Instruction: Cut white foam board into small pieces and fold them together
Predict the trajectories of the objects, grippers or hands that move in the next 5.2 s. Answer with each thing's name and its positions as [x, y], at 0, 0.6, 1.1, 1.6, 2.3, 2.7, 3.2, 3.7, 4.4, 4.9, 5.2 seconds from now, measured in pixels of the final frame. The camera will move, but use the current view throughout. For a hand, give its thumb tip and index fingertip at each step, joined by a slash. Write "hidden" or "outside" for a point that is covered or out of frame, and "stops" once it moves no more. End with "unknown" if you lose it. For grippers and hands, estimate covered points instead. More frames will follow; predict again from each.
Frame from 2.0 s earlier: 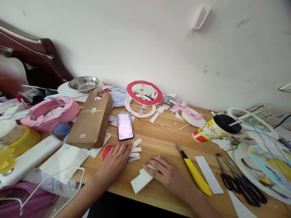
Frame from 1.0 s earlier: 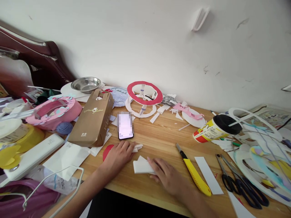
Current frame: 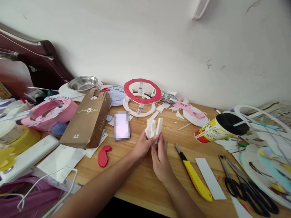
bundle of white foam board strips: [154, 130] [160, 141] [163, 145] [164, 144] [164, 143] [163, 142] [167, 142] [168, 145] [167, 143] [163, 143] [163, 144]
left hand: [159, 138]/[158, 131] [165, 153]/[164, 139] [163, 154]/[162, 140] [158, 144]/[159, 145] [158, 140]/[162, 139] [158, 140]/[161, 136] [160, 142]/[162, 137] [160, 146]/[163, 138] [160, 153]/[164, 141] [159, 148]/[160, 144] [162, 153]/[159, 148]
right hand: [154, 146]/[161, 132] [158, 148]/[171, 126] [155, 151]/[168, 135] [161, 145]/[167, 136] [160, 143]/[166, 134] [160, 144]/[165, 134] [163, 142]/[169, 135] [165, 144]/[168, 138] [160, 146]/[169, 128] [158, 148]/[161, 132] [158, 149]/[158, 137]

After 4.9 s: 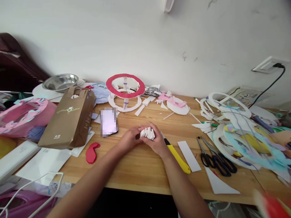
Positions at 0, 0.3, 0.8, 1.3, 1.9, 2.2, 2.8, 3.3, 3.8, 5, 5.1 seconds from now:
bundle of white foam board strips: [147, 133] [147, 134] [145, 134] [145, 135] [143, 128] [147, 133] [140, 139] stops
left hand: [145, 139]/[146, 135] [147, 143]/[145, 138] [145, 139]/[143, 138] [147, 141]/[146, 141] [140, 132]/[142, 126] [142, 135]/[145, 128] [137, 144]/[138, 133] [135, 138]/[135, 126] [135, 136]/[135, 127] [101, 126]/[102, 119] [99, 128]/[102, 119]
right hand: [142, 138]/[145, 123] [142, 139]/[141, 128] [142, 138]/[144, 125] [146, 139]/[145, 128] [149, 137]/[154, 118] [143, 139]/[146, 125] [143, 146]/[143, 132] [144, 139]/[140, 130] [142, 141]/[140, 129] [144, 139]/[142, 129] [144, 139]/[142, 128]

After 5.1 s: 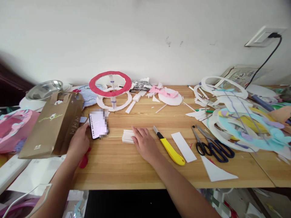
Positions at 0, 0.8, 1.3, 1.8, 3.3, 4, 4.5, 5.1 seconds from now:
left hand: [88, 132]/[91, 123] [85, 131]/[90, 120] [85, 131]/[91, 120] [84, 136]/[94, 128] [86, 139]/[94, 127] [85, 141]/[91, 143] [87, 128]/[91, 117] [91, 124]/[88, 116]

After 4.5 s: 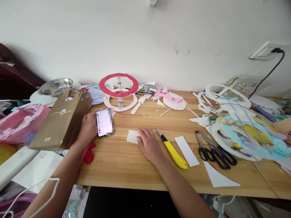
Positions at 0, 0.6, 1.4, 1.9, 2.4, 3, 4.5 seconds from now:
left hand: [94, 125]/[98, 115] [98, 121]/[96, 113] [99, 131]/[94, 116] [97, 130]/[95, 118] [92, 137]/[100, 126] [90, 136]/[99, 122] [91, 132]/[88, 118]

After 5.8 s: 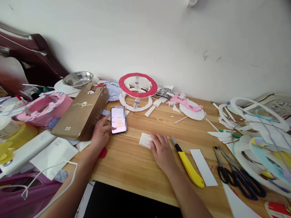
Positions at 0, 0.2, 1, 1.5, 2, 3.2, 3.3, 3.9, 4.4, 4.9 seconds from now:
left hand: [106, 130]/[115, 129] [106, 131]/[116, 129] [105, 129]/[114, 128] [141, 145]/[145, 134] [149, 142]/[150, 126] [152, 133]/[153, 120] [152, 133]/[153, 120] [152, 126]/[151, 118] unknown
right hand: [152, 142]/[148, 133] [152, 142]/[149, 133] [152, 142]/[149, 134] [151, 142]/[148, 133] [152, 143]/[154, 131] [142, 161]/[154, 124] [142, 158]/[155, 124] [137, 153]/[146, 127] [112, 130]/[110, 117] [136, 150]/[137, 120]

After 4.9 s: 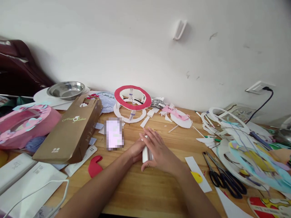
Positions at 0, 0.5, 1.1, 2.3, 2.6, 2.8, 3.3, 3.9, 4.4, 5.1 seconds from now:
bundle of white foam board strips: [147, 153] [148, 155] [150, 146] [149, 148] [150, 151] [150, 150] [149, 147] [157, 146] [154, 141] [159, 145]
right hand: [139, 167]/[139, 134] [144, 163]/[146, 138] [149, 161]/[155, 133] [148, 160]/[152, 136] [149, 161]/[151, 136] [149, 161]/[152, 136] [147, 163]/[154, 134] [152, 155]/[157, 132] [155, 145]/[157, 132] [160, 140]/[160, 135]

